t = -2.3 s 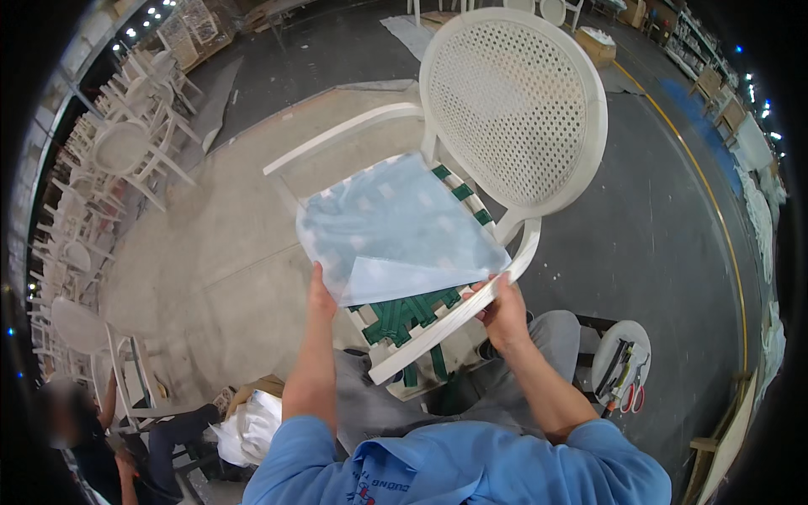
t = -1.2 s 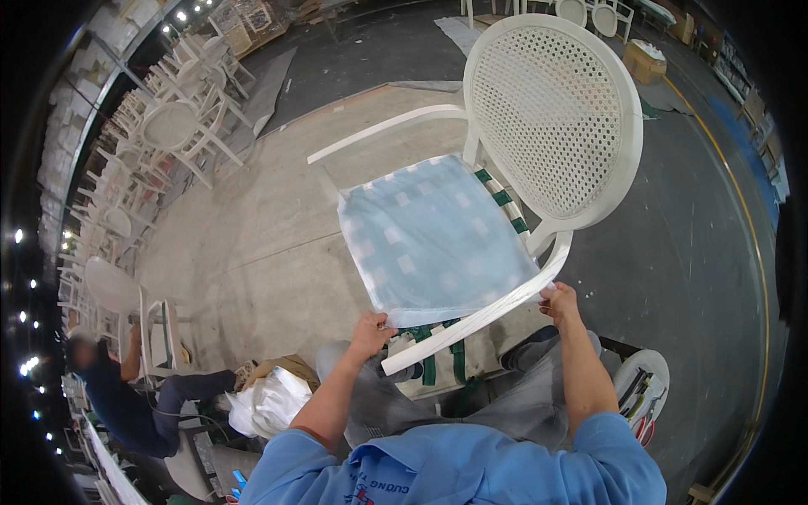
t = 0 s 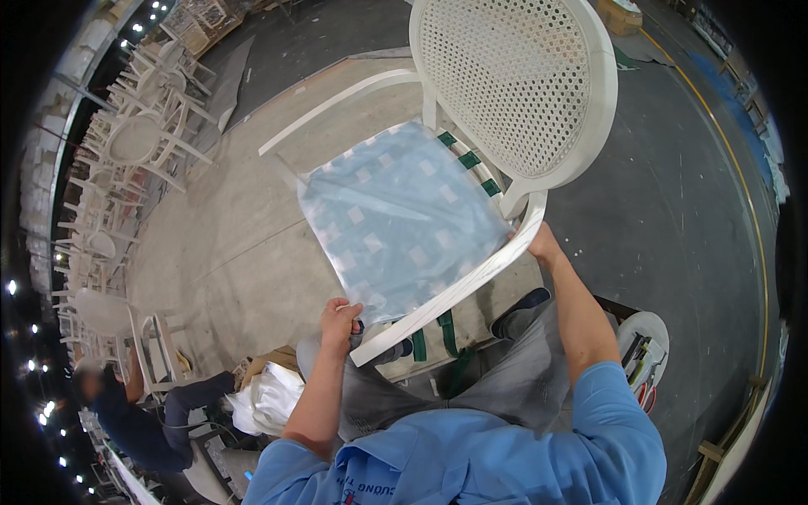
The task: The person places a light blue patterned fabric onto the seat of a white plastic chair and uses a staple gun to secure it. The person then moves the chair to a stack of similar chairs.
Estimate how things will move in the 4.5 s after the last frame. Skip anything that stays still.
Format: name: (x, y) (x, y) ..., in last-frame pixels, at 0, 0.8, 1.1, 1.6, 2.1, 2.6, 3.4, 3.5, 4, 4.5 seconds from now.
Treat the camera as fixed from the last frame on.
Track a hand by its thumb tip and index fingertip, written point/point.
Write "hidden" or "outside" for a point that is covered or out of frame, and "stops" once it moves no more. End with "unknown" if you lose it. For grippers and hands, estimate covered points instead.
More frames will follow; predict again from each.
left hand: (361, 302)/(351, 300) (369, 311)/(367, 309) (353, 304)/(352, 303) (355, 308)/(358, 307) (361, 311)/(358, 319) (365, 317)/(360, 321) (356, 314)/(360, 320) (361, 309)/(364, 316) (364, 315)/(368, 322) (400, 329)/(411, 325)
right hand: (508, 236)/(512, 228) (503, 229)/(504, 226) (508, 208)/(502, 209) (512, 206)/(514, 208) (518, 215)/(519, 211) (493, 224)/(497, 240) (499, 228)/(505, 245) (500, 227)/(505, 244) (501, 225)/(505, 240) (499, 222)/(506, 235)

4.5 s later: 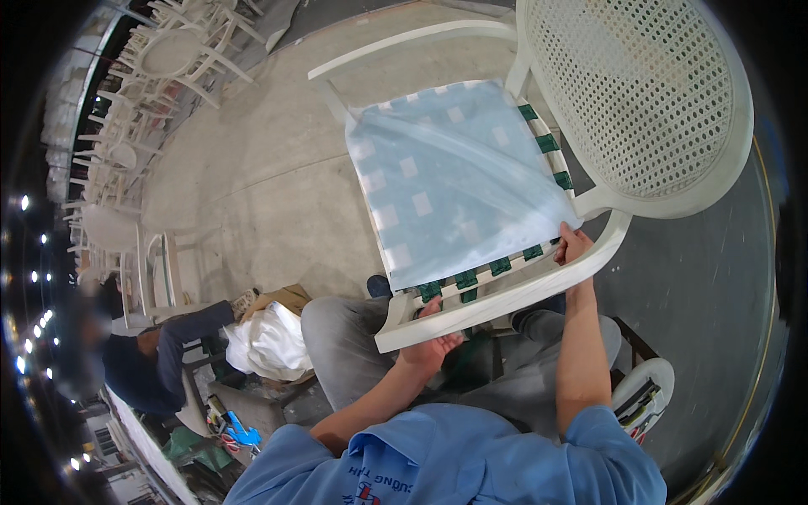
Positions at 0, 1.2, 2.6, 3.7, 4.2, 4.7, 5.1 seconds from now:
light blue fabric sheet: (458, 181) (484, 178) (435, 161) stops
white cane-back armchair: (534, 160) (521, 144) (511, 157) stops
left hand: (429, 306)/(441, 304) (396, 255)/(397, 267) (367, 246)/(370, 248) (373, 264)/(378, 278) (366, 271)/(372, 280) (321, 278)/(329, 274) (365, 251)/(359, 256)
right hand: (561, 220)/(565, 236) (539, 215)/(539, 218) (526, 227)/(523, 222) (546, 227)/(547, 231) (542, 227)/(543, 235) stops

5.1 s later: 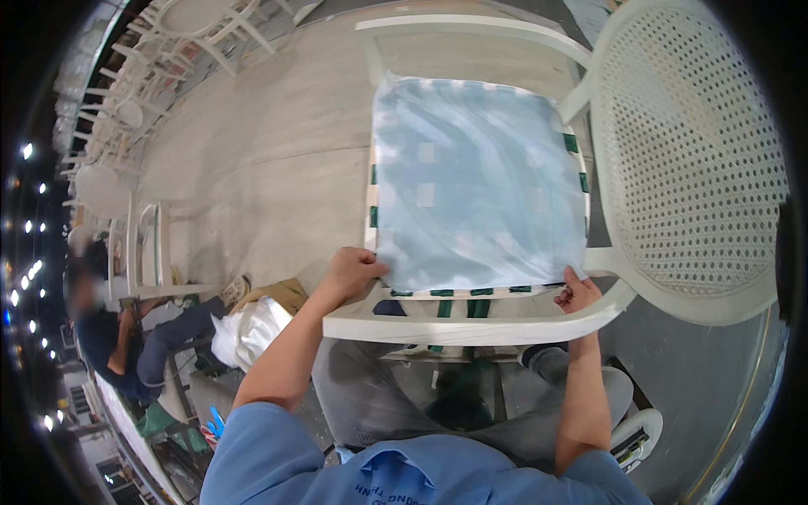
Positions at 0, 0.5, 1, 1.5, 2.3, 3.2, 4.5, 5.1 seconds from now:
left hand: (386, 267)/(377, 270) (360, 257)/(358, 256) (362, 270)/(363, 272) (361, 264)/(360, 269) (359, 267)/(355, 266) (360, 270)/(354, 260) (347, 274)/(344, 265) (536, 318)/(556, 292)
right hand: (570, 267)/(568, 278) (555, 273)/(556, 286) (560, 277)/(563, 292) (563, 276)/(566, 295) (562, 276)/(565, 289) (562, 276)/(564, 290) (558, 271)/(561, 278) (560, 270)/(562, 266)

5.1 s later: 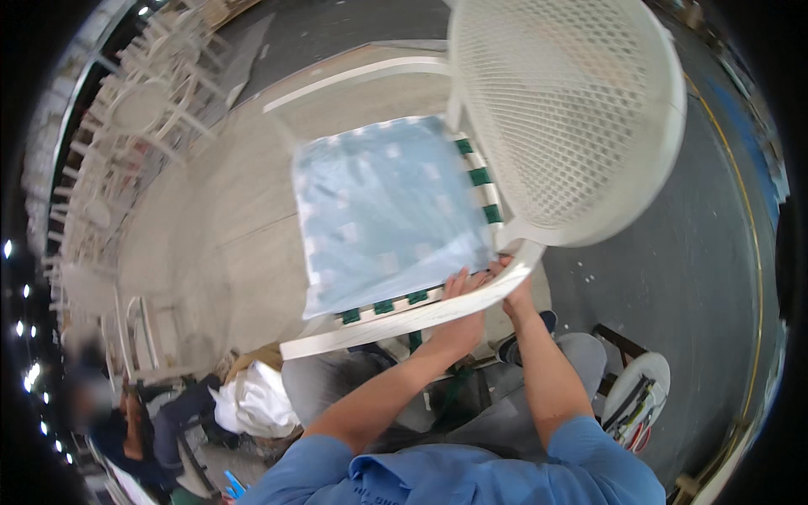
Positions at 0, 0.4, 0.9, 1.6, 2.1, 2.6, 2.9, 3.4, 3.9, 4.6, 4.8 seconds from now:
pneumatic staple gun: (639, 408) (639, 408) (639, 408) (639, 408) (636, 410) (633, 412) (671, 383) (549, 305) (533, 286) stops
left hand: (479, 308)/(488, 278) (482, 299)/(492, 265) (481, 299)/(494, 267) (481, 307)/(495, 272) (474, 300)/(479, 263) (481, 305)/(491, 266) (480, 300)/(488, 269) (490, 304)/(499, 273) (496, 305)/(499, 271) (493, 314)/(494, 281) (479, 317)/(469, 298)
right hand: (495, 260)/(496, 257) (497, 265)/(500, 265) (498, 265)/(504, 265) (497, 268)/(504, 265) (664, 359)/(660, 359) (635, 413)/(640, 418) (663, 382)/(667, 379) (522, 310)/(525, 314) (524, 304)/(523, 286) (523, 296)/(521, 287) (522, 297)/(521, 288)

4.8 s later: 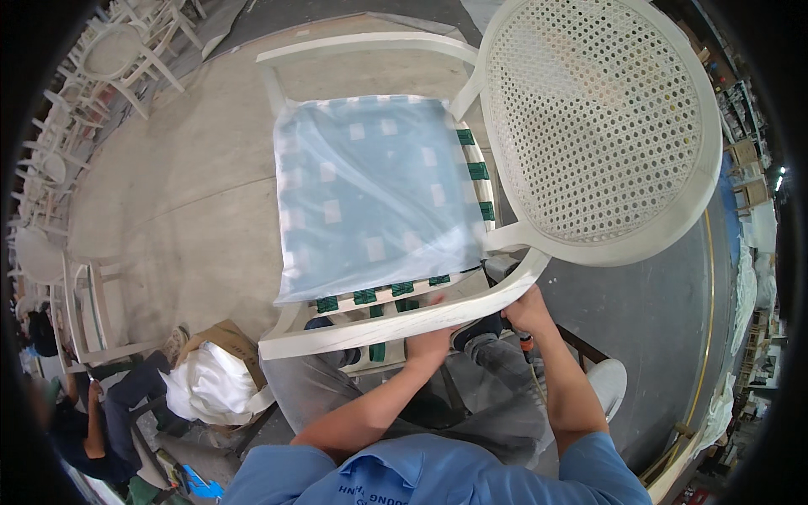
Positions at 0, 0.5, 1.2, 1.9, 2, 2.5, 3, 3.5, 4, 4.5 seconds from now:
pneumatic staple gun: (506, 280) (507, 281) (506, 280) (499, 288) (497, 289) (495, 288) (490, 286) (485, 288) stops
left hand: (456, 312)/(445, 292) (412, 278)/(418, 282) (437, 269)/(438, 278) (448, 272)/(449, 286) (449, 272)/(450, 285) (448, 275)/(445, 283) (447, 277)/(449, 287) (446, 277)/(449, 291) (422, 283)/(425, 298) (414, 288)/(415, 305)
right hand: (500, 295)/(499, 286) (504, 299)/(499, 289) (501, 298)/(501, 289) (498, 308)/(496, 296) (495, 312)/(494, 299) (492, 311)/(491, 301) (489, 309)/(486, 303) (486, 308)/(484, 299) (480, 307)/(483, 275) (484, 314)/(481, 286)

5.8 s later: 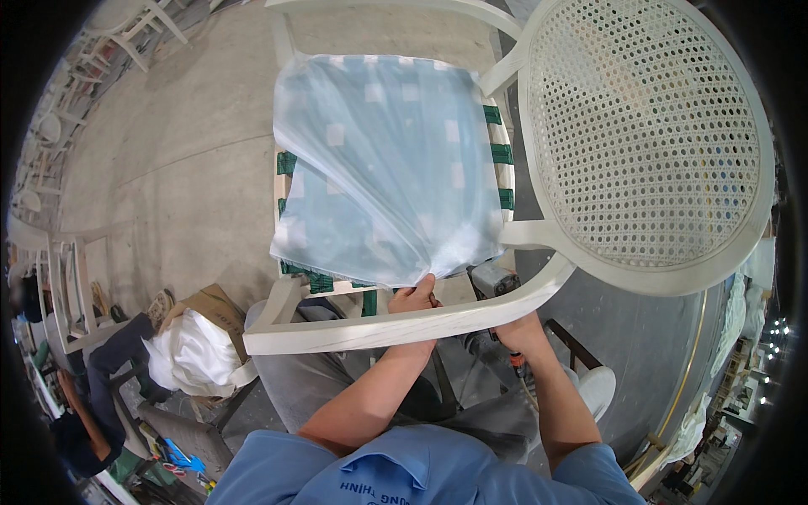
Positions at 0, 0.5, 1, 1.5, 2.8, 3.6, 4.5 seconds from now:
pneumatic staple gun: (496, 288) (481, 292) (475, 293) (476, 294) (476, 298) (456, 298) (459, 299)
left hand: (432, 273)/(428, 285) (432, 275)/(430, 286) (426, 275)/(427, 287) (376, 278)/(375, 298) (411, 276)/(410, 278) (416, 281)/(415, 278) (371, 282)/(369, 298)
right hand: (491, 310)/(493, 279) (475, 320)/(472, 315) (468, 310)/(467, 298) (470, 317)/(468, 288) (464, 325)/(462, 326) (449, 320)/(448, 305) (450, 323)/(444, 310)

